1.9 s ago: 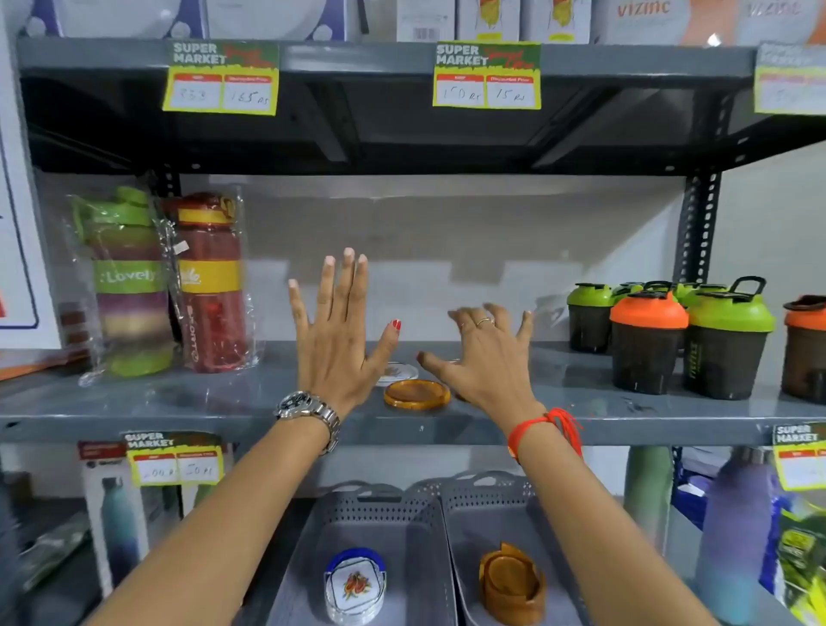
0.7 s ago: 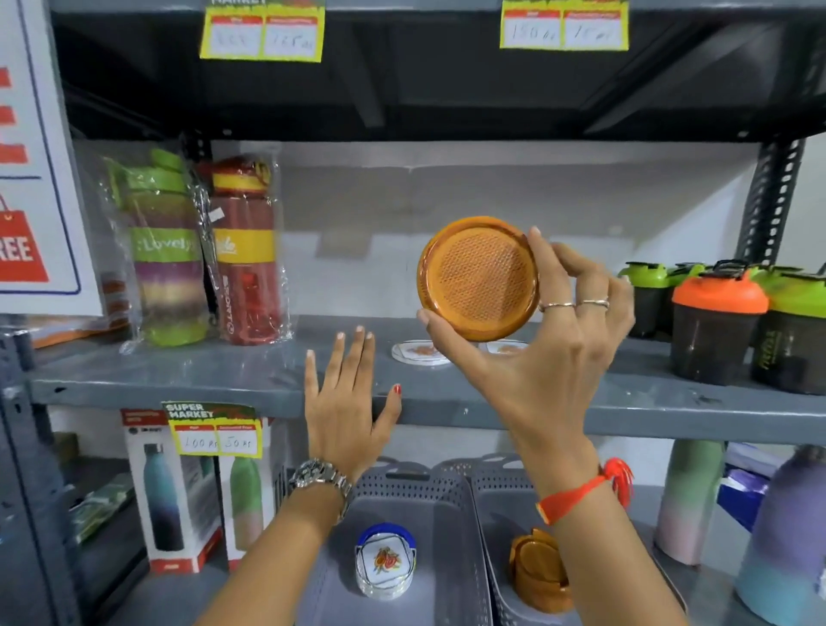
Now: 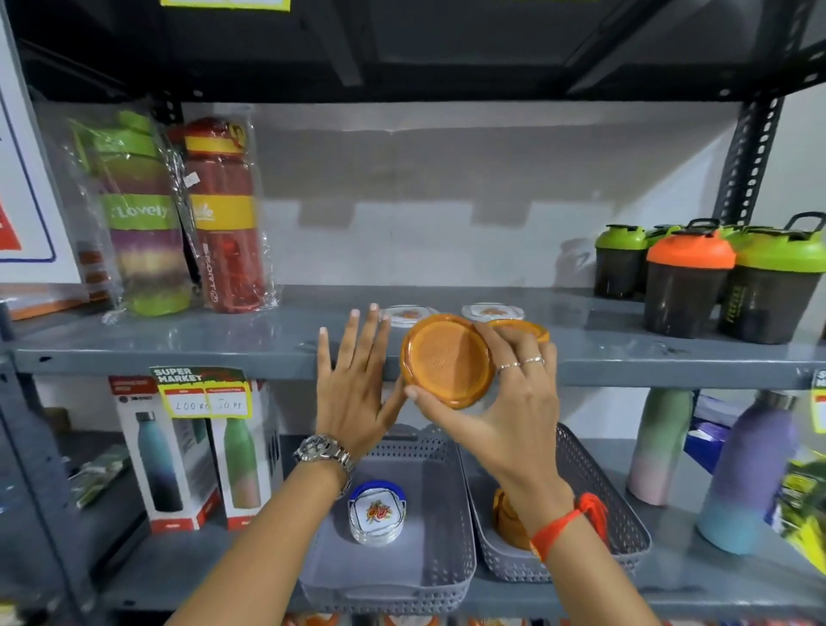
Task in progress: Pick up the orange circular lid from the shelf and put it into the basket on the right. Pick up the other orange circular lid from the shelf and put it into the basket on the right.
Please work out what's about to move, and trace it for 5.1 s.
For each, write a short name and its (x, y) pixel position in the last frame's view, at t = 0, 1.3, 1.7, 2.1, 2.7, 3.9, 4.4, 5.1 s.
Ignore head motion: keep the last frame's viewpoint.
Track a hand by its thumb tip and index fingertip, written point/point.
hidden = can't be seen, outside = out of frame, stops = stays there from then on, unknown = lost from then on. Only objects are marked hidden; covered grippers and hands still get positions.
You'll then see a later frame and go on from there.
orange circular lid: (447, 360) (512, 497) (525, 500) (525, 500) (525, 500) hidden hidden hidden
orange circular lid: (519, 332) (519, 332) (519, 332) (511, 328) (490, 242) (513, 450) (520, 497) (518, 498)
right hand: (413, 383)/(474, 324) (499, 497)/(529, 501) (518, 399)/(551, 383) (484, 322)/(552, 291) (457, 271)/(539, 206) (491, 476)/(534, 433) (512, 487)/(543, 492) (516, 420)/(524, 409)

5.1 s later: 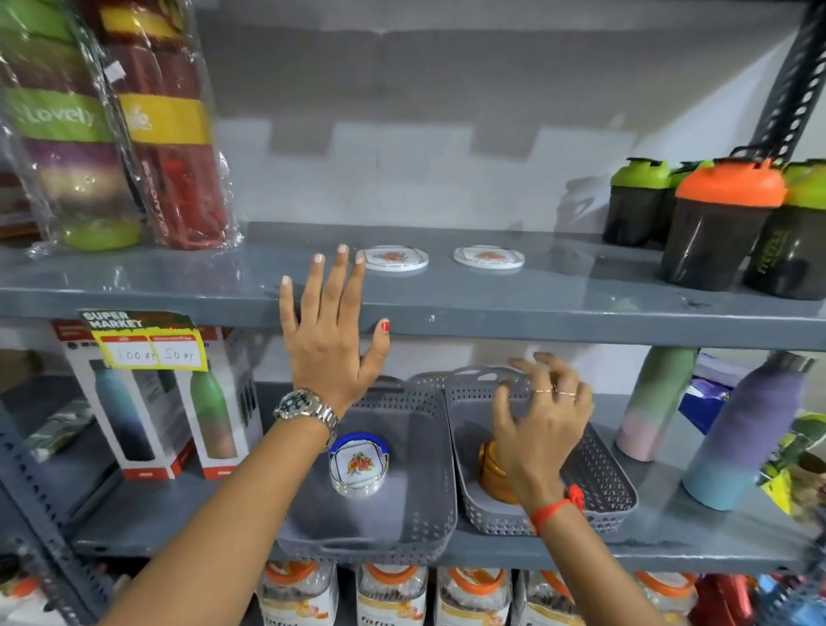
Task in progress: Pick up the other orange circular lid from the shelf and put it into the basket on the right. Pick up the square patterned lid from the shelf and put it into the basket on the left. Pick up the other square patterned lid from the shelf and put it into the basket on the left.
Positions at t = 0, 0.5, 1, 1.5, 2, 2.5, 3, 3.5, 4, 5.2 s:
white square floral-patterned lid: (392, 258) (390, 256) (410, 237) (461, 135) (444, 301) (368, 482) (355, 460) stops
white square floral-patterned lid: (489, 257) (489, 257) (489, 257) (489, 257) (489, 257) (489, 257) (489, 257) (489, 257) (489, 257) (443, 213)
right hand: (508, 378)/(517, 367) (372, 269)/(421, 262) (387, 254)/(434, 225) (411, 196)/(540, 95) (406, 358)/(484, 267) (342, 504)/(376, 484) (331, 484)/(376, 420) (336, 487)/(360, 428) (443, 330)/(421, 343) (415, 228)/(488, 191)

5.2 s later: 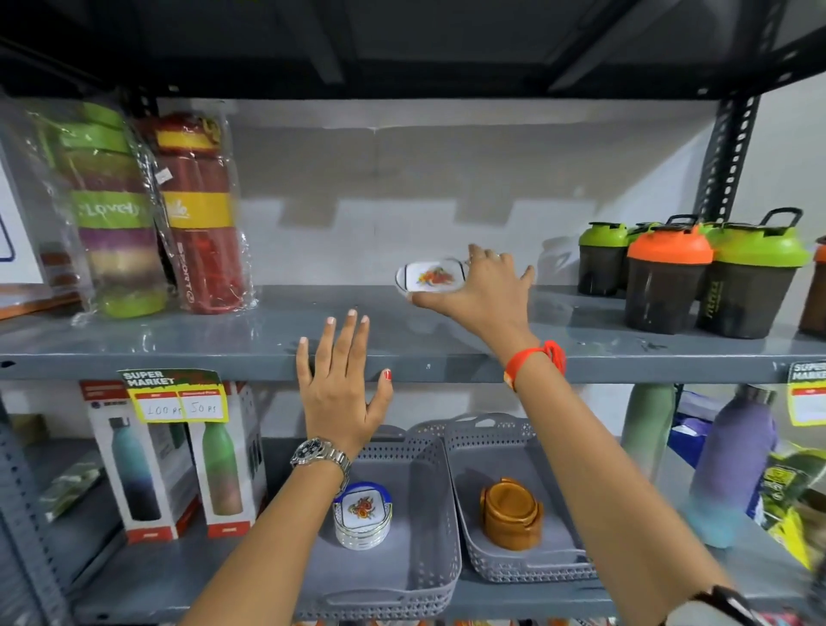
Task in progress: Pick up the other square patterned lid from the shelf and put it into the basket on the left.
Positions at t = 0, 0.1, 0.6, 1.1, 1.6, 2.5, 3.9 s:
white square floral-patterned lid: (434, 278) (431, 248) (426, 215) (397, 452) (359, 529) (346, 498) (364, 498)
right hand: (410, 290)/(470, 256) (399, 275)/(473, 220) (379, 265)/(494, 173) (372, 499)/(428, 414) (340, 545)/(395, 507) (349, 546)/(358, 481) (491, 516)/(513, 496)

